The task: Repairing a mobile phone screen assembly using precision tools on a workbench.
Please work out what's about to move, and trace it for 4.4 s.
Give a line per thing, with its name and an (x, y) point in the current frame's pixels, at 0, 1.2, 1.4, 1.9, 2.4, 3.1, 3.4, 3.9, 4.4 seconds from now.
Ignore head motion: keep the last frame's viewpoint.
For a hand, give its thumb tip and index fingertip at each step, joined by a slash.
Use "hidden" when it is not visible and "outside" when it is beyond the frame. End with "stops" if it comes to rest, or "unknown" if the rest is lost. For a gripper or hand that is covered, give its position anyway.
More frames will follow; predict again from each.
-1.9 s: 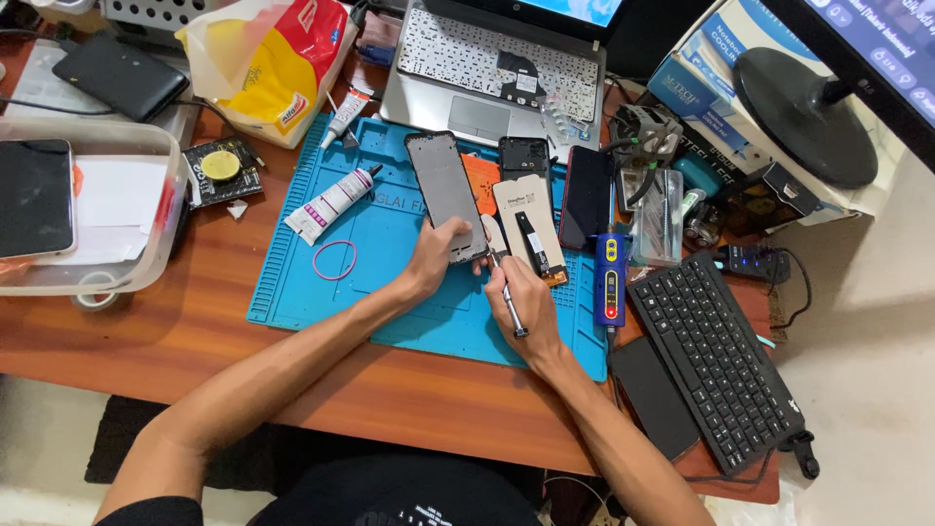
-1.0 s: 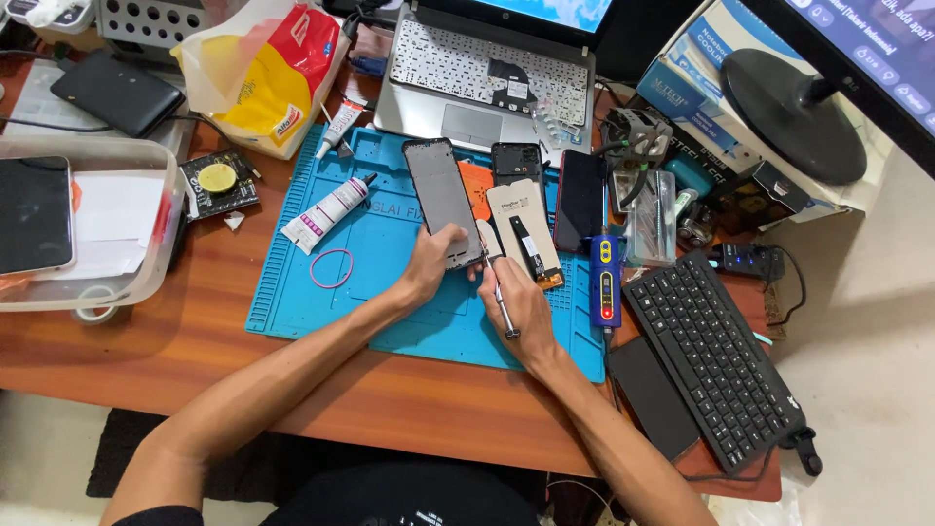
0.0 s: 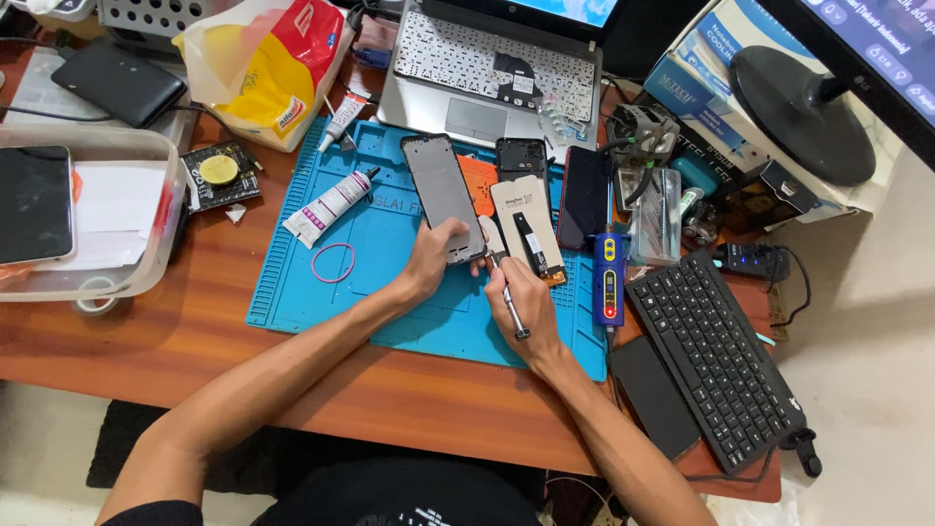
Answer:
left hand: (481, 220)/(472, 251) (483, 231)/(473, 245) (483, 230)/(474, 243) (481, 223)/(465, 224) (479, 230)/(472, 247) (479, 227)/(474, 216) (475, 222)/(467, 213) stops

